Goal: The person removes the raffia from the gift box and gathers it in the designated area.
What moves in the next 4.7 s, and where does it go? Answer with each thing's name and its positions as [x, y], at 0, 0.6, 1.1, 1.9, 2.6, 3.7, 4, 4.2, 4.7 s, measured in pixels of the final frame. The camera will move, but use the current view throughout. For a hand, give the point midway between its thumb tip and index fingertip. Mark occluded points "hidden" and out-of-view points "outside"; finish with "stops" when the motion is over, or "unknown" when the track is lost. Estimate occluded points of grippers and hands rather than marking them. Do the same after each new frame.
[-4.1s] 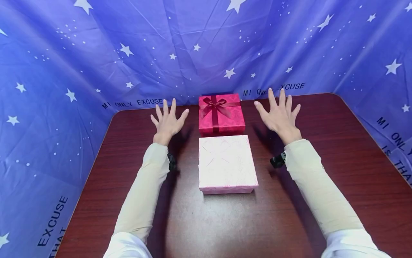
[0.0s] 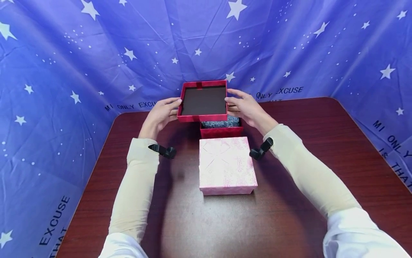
red gift box lid with bow: [203, 102] [178, 104] [165, 110] [162, 120] [165, 123] [169, 123] stops
left hand: [184, 99] [162, 103] [151, 109] [150, 122] [153, 125] [160, 105] [179, 101] [190, 101] [203, 110]
right hand: [229, 93] [206, 96] [191, 102] [187, 116] [185, 122] [180, 95] [190, 89] [200, 87] [215, 96]

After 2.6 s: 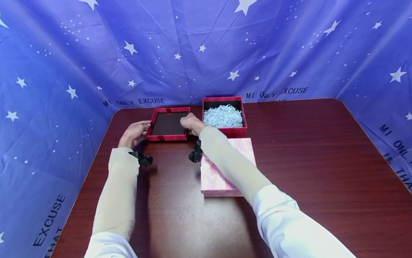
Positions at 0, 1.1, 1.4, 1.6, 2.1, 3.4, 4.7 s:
clump of light blue raffia: [223, 117] [223, 117] [223, 117] [223, 117] [223, 117] [220, 118] [232, 103]
left hand: [153, 123] [161, 103] [181, 99] [192, 100] [206, 109] [206, 112] [206, 112]
right hand: [187, 121] [182, 92] [194, 87] [203, 85] [219, 95] [220, 119] [237, 91]

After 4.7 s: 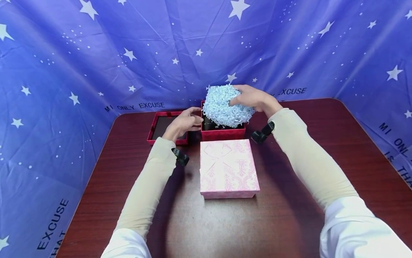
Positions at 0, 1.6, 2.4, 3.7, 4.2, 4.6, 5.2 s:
clump of light blue raffia: [227, 105] hidden [284, 115] [287, 115] stops
left hand: [204, 115] [204, 116] [204, 116] [203, 136] [206, 150] stops

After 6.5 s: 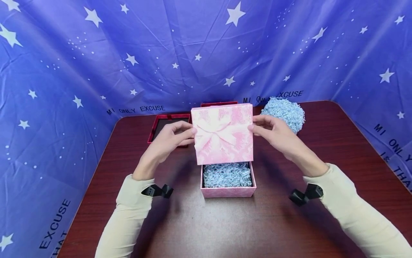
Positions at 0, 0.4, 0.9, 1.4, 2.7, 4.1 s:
pink gift box lid with bow: [223, 134] [213, 119] [212, 120] [201, 124] [152, 154] [157, 170]
left hand: [198, 130] [190, 121] [184, 118] [175, 121] [129, 156] [140, 172]
right hand: [252, 123] [245, 117] [242, 118] [233, 122] [176, 155] [180, 172]

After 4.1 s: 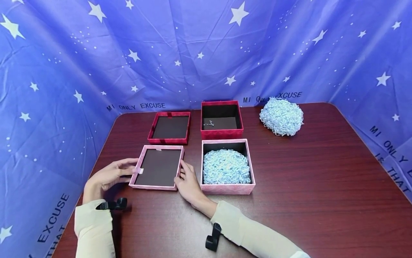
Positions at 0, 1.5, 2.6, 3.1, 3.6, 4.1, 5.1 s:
clump of light blue raffia: [226, 167] [226, 167] [226, 167] [222, 167] [221, 167] [224, 163] [268, 135]
left hand: [140, 168] [165, 139] [207, 148] stops
right hand: [181, 169] [190, 150] [222, 153] [218, 161] [217, 165] [221, 155] [275, 117]

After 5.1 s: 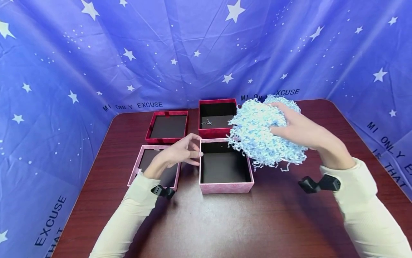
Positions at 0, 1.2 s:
clump of light blue raffia: [265, 134] [300, 152]
right hand: [272, 115] [307, 136]

